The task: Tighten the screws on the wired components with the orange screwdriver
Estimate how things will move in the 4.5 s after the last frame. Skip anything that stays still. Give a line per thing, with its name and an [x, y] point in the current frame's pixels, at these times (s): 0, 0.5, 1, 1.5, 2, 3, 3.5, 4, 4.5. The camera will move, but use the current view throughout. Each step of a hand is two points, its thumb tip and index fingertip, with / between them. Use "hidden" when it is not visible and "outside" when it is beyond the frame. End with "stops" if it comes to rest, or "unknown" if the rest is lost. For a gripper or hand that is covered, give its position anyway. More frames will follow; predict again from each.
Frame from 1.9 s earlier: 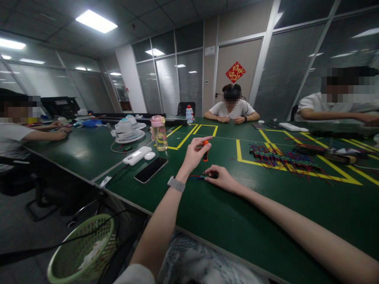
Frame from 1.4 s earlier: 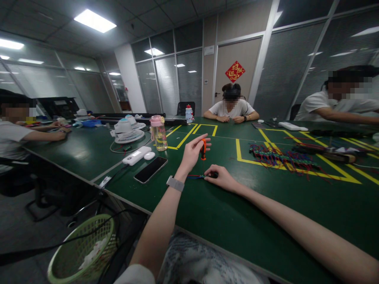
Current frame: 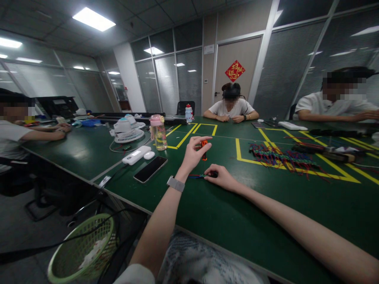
orange screwdriver: [204, 152] [205, 152] [203, 152] [206, 152] [205, 152] [207, 153] [204, 152] [192, 147] [195, 171]
left hand: [209, 144]/[211, 138] [207, 142]/[211, 135] [208, 143]/[209, 136] [208, 143]/[211, 135] [208, 143]/[211, 134] [210, 144]/[212, 136] [208, 144]/[209, 135] [192, 136]/[194, 128] [202, 179]/[203, 175]

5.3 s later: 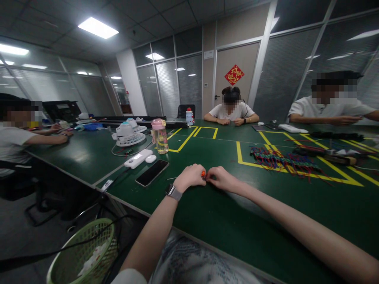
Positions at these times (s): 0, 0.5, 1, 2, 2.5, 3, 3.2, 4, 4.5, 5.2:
orange screwdriver: [199, 174] [200, 174] [200, 175] [184, 153] [189, 155] stops
small component with red and blue wires: [207, 179] [208, 179] [208, 179] [209, 178] [310, 196] [329, 198] [326, 198] [324, 198] [353, 164] [323, 166]
left hand: [205, 183]/[204, 180] [205, 183]/[204, 179] [205, 184]/[205, 179] [193, 151]/[193, 148] [197, 152]/[197, 151] stops
right hand: [209, 180]/[206, 183] [209, 180]/[206, 183] [210, 181]/[208, 183] [211, 177]/[212, 179] [318, 197]/[316, 197] [352, 207]/[351, 210] [333, 204]/[336, 203] [336, 210]/[330, 207] [356, 169]/[358, 168] [326, 165]/[325, 169]

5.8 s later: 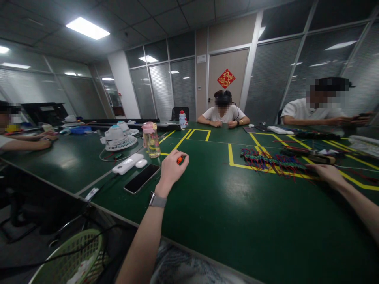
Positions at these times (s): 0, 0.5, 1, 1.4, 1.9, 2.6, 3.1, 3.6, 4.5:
small component with red and blue wires: hidden [243, 154] [239, 156] [235, 154] [234, 155] [232, 156] [232, 156] [209, 164] [199, 198]
left hand: [187, 157]/[188, 159] [187, 157]/[188, 158] [187, 157]/[188, 159] [188, 158]/[189, 159] [188, 158]/[188, 159] [189, 158]/[189, 160] [189, 158]/[189, 160] [190, 158]/[190, 158] [199, 156]/[202, 165]

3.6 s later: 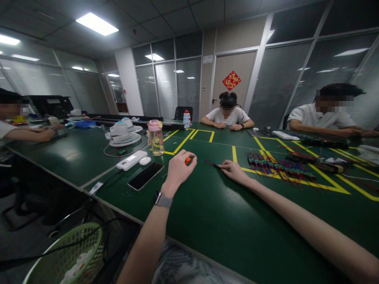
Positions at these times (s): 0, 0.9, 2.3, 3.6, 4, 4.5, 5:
orange screwdriver: [188, 161] hidden [205, 166] stops
small component with red and blue wires: [217, 166] [209, 199] [207, 193] stops
left hand: [196, 158]/[196, 158] [207, 157]/[209, 166] [214, 158]/[213, 158] [207, 156]/[209, 152] stops
right hand: [223, 170]/[218, 167] [208, 203]/[206, 199] [207, 194]/[204, 192] stops

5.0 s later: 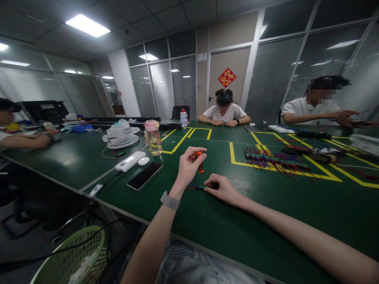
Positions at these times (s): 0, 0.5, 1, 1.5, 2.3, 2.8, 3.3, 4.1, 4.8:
orange screwdriver: [200, 164] [202, 163] [203, 163] [200, 164] [208, 168] [204, 164] stops
left hand: [205, 154]/[207, 149] [205, 154]/[208, 148] [203, 154]/[208, 146] [206, 156]/[207, 148] [215, 157]/[219, 155] [211, 154]/[213, 153] [208, 153]/[213, 147] [203, 151]/[209, 145] [206, 153]/[209, 146]

